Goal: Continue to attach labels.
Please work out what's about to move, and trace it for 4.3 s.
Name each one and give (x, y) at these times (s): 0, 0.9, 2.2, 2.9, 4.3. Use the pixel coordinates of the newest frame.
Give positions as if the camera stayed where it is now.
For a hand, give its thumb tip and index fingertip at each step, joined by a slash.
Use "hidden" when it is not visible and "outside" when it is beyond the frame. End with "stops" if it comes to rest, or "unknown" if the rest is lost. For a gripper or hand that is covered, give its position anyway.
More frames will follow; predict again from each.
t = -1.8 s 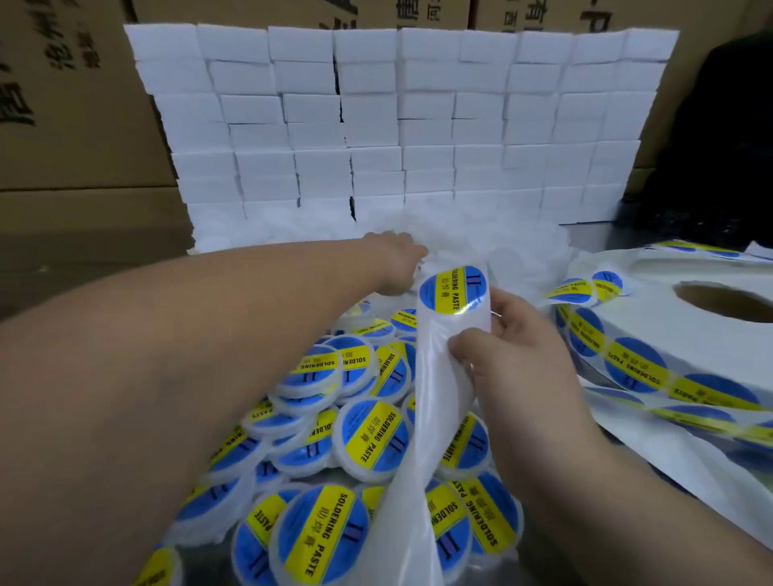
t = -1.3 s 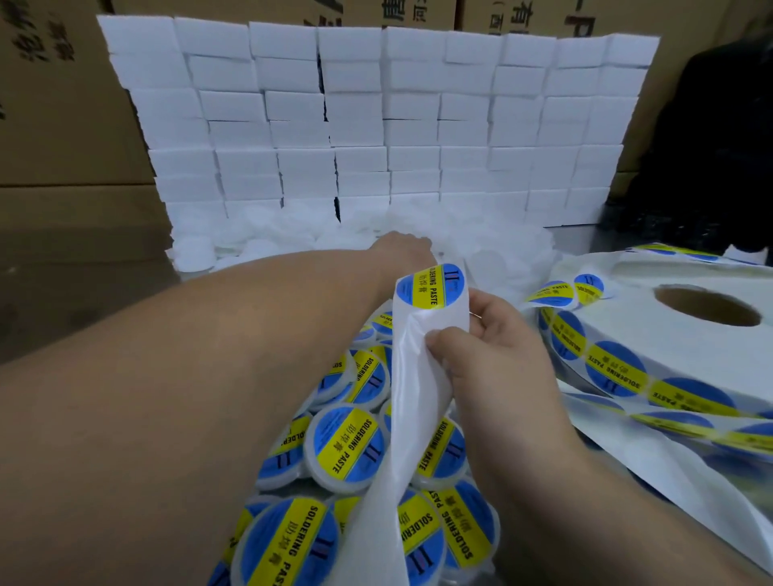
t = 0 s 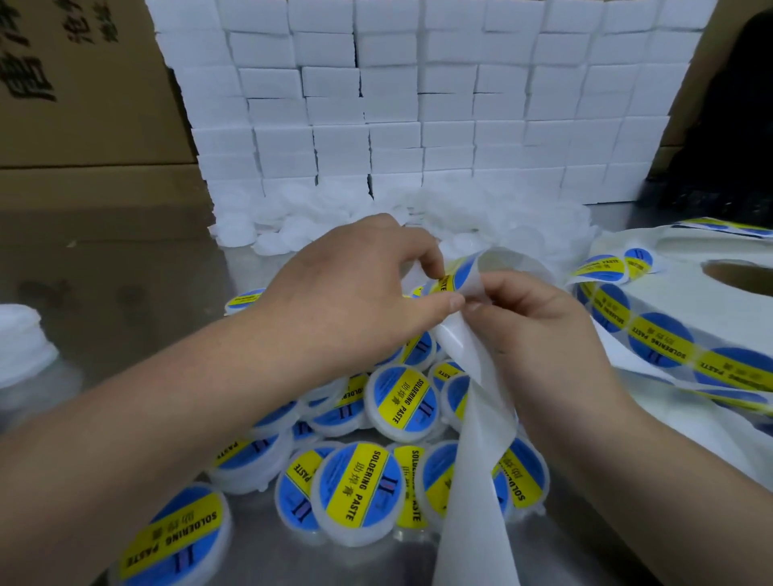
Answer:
white label backing strip: (483, 399) (488, 373) (482, 398) (482, 400) (468, 373)
round white plastic lid: hidden (361, 225) (408, 268) (416, 274) (381, 293)
round blue and yellow label: (452, 278) (451, 250) (423, 265) (419, 272) (383, 293)
left hand: (475, 293)/(453, 273) (433, 220)/(390, 201) (408, 223)/(450, 213) (440, 255)/(455, 217) (379, 236)/(360, 278)
right hand: (454, 297)/(436, 292) (491, 287)/(447, 291) (437, 281)/(432, 306) (437, 283)/(429, 309) (474, 274)/(432, 301)

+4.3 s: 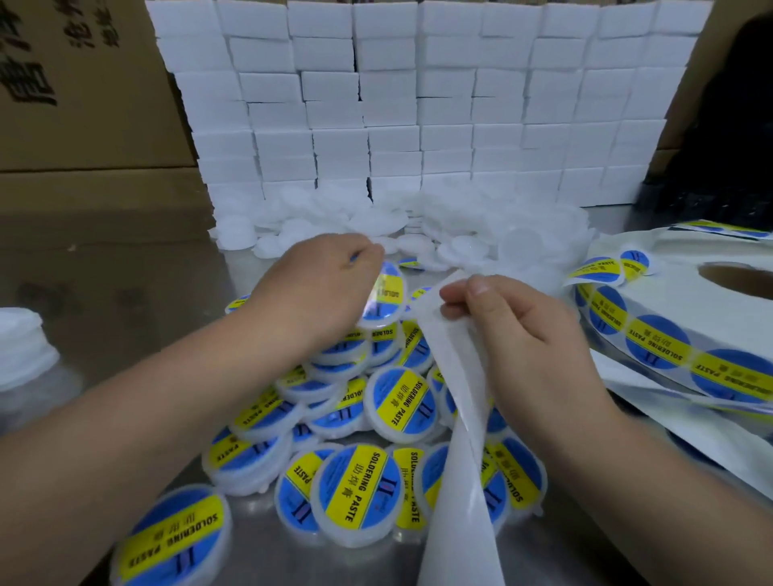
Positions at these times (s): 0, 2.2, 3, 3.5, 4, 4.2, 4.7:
white label backing strip: (465, 375) hidden hidden (403, 314) (488, 418) (417, 365) (422, 389)
round white plastic lid: (379, 296) (327, 342) stops
round blue and yellow label: (382, 296) (327, 341) stops
round blue and yellow label: hidden hidden hidden hidden (488, 309) (432, 245) (457, 264)
right hand: (471, 277)/(430, 303) (463, 312)/(408, 313) (423, 319)/(400, 322) (491, 265)/(447, 306) (468, 296)/(473, 313) (459, 318)/(445, 290) (457, 282)/(447, 303)

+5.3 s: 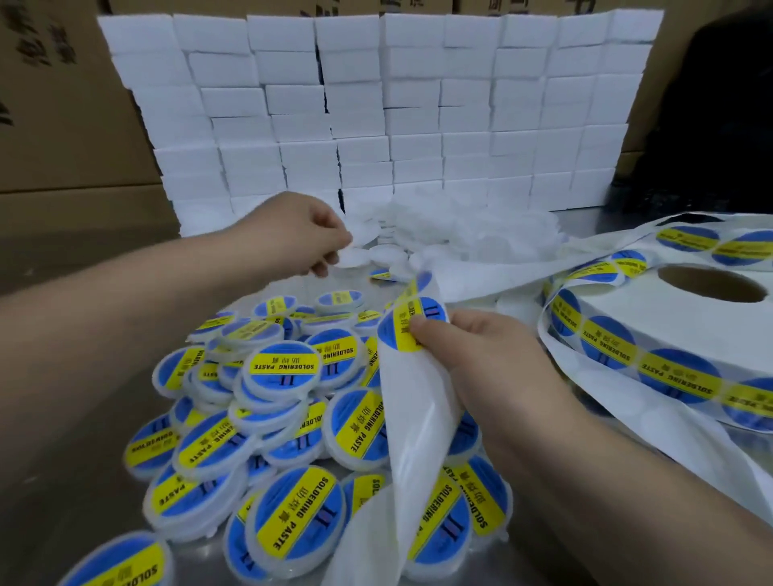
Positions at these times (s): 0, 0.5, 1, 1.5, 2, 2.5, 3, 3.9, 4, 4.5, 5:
white label backing strip: (419, 405) (419, 396) (411, 397) (406, 395) (403, 395) (396, 390) (414, 387) (435, 374) (435, 387) (445, 401) (435, 413)
round white plastic lid: hidden hidden hidden hidden hidden (398, 227) (347, 301) (263, 221) (298, 246) (312, 261) (294, 251)
round blue and yellow label: (411, 325) (414, 333) (408, 331) (405, 330) (403, 331) (400, 302) (392, 306) (328, 216) (369, 249) (391, 287) (373, 288)
left hand: (351, 236)/(347, 246) (440, 260)/(447, 251) (425, 271)/(437, 257) (425, 244)/(424, 244) (436, 244)/(429, 249) (436, 223)/(456, 220) (393, 299)/(411, 293) (304, 192)/(304, 191) (347, 221)/(331, 212) (381, 295)/(343, 240) (292, 207)/(344, 204)
right hand: (402, 321)/(396, 347) (431, 353)/(447, 350) (418, 351)/(419, 362) (415, 351)/(412, 360) (414, 351)/(406, 357) (396, 312)/(386, 338) (397, 340)/(375, 311) (445, 315)/(432, 240) (443, 327)/(393, 297) (412, 289)/(410, 328) (393, 301)/(390, 337)

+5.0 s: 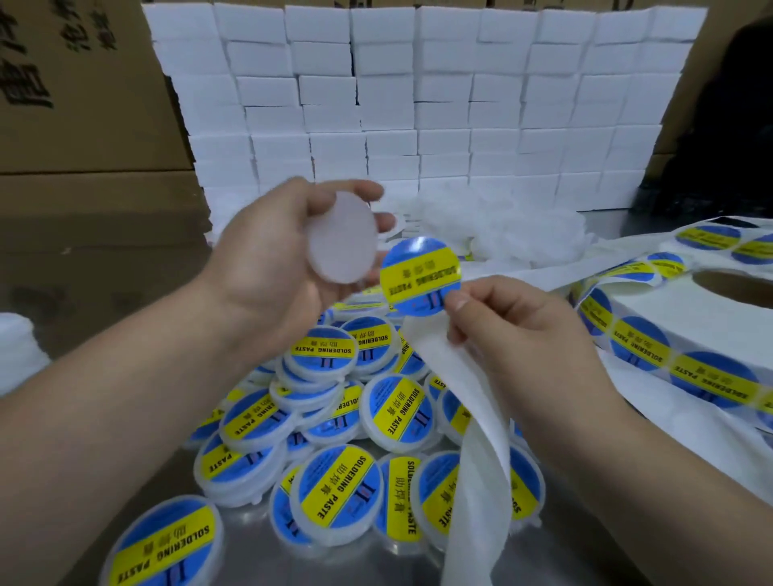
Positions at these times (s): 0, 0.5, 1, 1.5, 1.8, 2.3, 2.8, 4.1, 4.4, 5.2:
white label backing strip: (477, 399) (479, 411) (481, 413) (481, 414) (496, 430) (477, 444) (452, 396) (484, 375) (487, 367) (490, 358)
round white plastic lid: (342, 238) (400, 285) (404, 290) (404, 290) (440, 281) (436, 346) (347, 319) (311, 366) stops
round blue and yellow label: (420, 277) (408, 287) (408, 290) (408, 291) (440, 283) (439, 344) (348, 318) (312, 361) stops
left hand: (342, 195)/(393, 194) (387, 228)/(433, 237) (430, 280)/(442, 240) (437, 269)/(447, 242) (475, 262)/(514, 220) (452, 284)/(466, 306) (346, 267)/(378, 265) (392, 228)/(426, 220) (415, 255)/(427, 230) (413, 229)/(414, 228)
right hand: (437, 290)/(437, 324) (431, 297)/(430, 335) (429, 298)/(421, 327) (428, 299)/(417, 323) (447, 305)/(449, 342) (455, 289)/(439, 342) (446, 328)/(421, 299) (491, 307)/(477, 307) (501, 304)/(490, 303) (498, 297)/(484, 302)

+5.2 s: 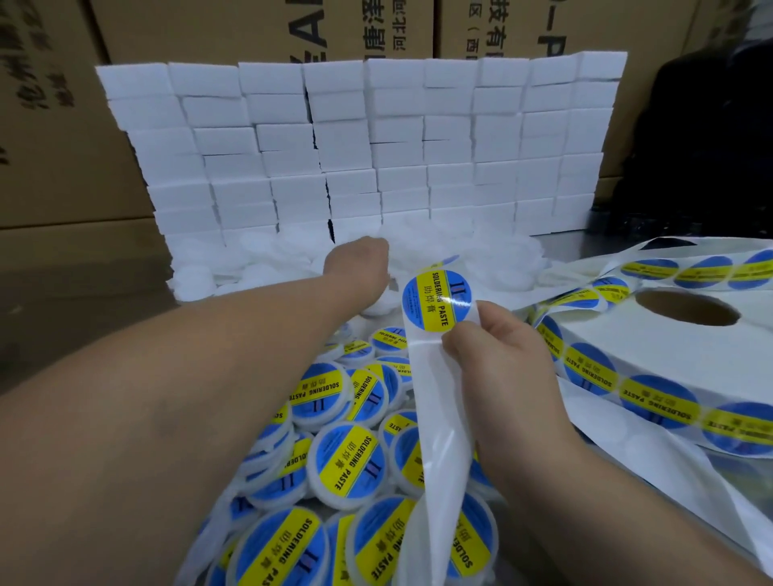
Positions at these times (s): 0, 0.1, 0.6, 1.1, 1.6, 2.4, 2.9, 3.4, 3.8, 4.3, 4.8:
white label backing strip: (438, 399) (437, 403) (420, 419) (411, 440) (408, 409) (427, 425) (430, 430) (397, 448) (401, 450) stops
round white plastic lid: hidden hidden hidden hidden hidden hidden (259, 250) (314, 307) (325, 315) (335, 319) (329, 312)
round blue and yellow label: (436, 301) (435, 301) (401, 313) (394, 331) (322, 257) (378, 327) (386, 316) (327, 328) (332, 325) (335, 325) (333, 317)
left hand: (373, 266)/(373, 264) (362, 235)/(362, 230) (361, 258)/(342, 301) (389, 337)/(398, 313) (316, 243)/(297, 298) (367, 341)/(286, 327) (285, 240)/(286, 194) (299, 275)/(353, 261) (349, 315)/(365, 264) (359, 306)/(369, 268) (362, 296)/(370, 271)
right hand: (442, 336)/(429, 342) (439, 337)/(426, 341) (412, 361)/(378, 333) (394, 355)/(367, 349) (409, 358)/(377, 356) (392, 319)/(384, 352) (409, 318)/(390, 336) (370, 376)/(335, 356) (372, 373)/(326, 348) (375, 369)/(331, 352) (373, 360)/(340, 339)

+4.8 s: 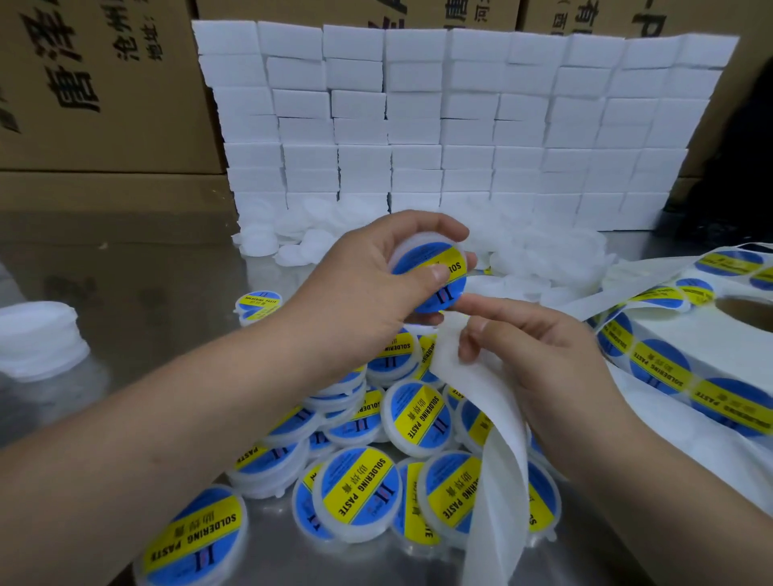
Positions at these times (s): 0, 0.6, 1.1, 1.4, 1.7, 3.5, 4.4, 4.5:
white label backing strip: (493, 411) (499, 439) (496, 394) (490, 393) (469, 389) (490, 375) (479, 387) (479, 387)
round white plastic lid: (428, 272) (458, 347) (392, 307) hidden hidden hidden hidden hidden
round blue and yellow label: (431, 277) (458, 347) (393, 306) hidden hidden hidden hidden hidden
left hand: (459, 261)/(478, 236) (483, 275)/(489, 315) (386, 248)/(374, 283) (394, 256)/(395, 247) (456, 271)/(479, 268) (436, 279)/(435, 268) (452, 273)/(462, 288) (442, 273)/(448, 297)
right hand: (464, 322)/(440, 297) (477, 315)/(473, 358) (512, 300)/(466, 325) (495, 340)/(467, 298) (464, 345)/(446, 311) (497, 325)/(487, 293) (473, 327)/(462, 292) (470, 318)/(456, 298)

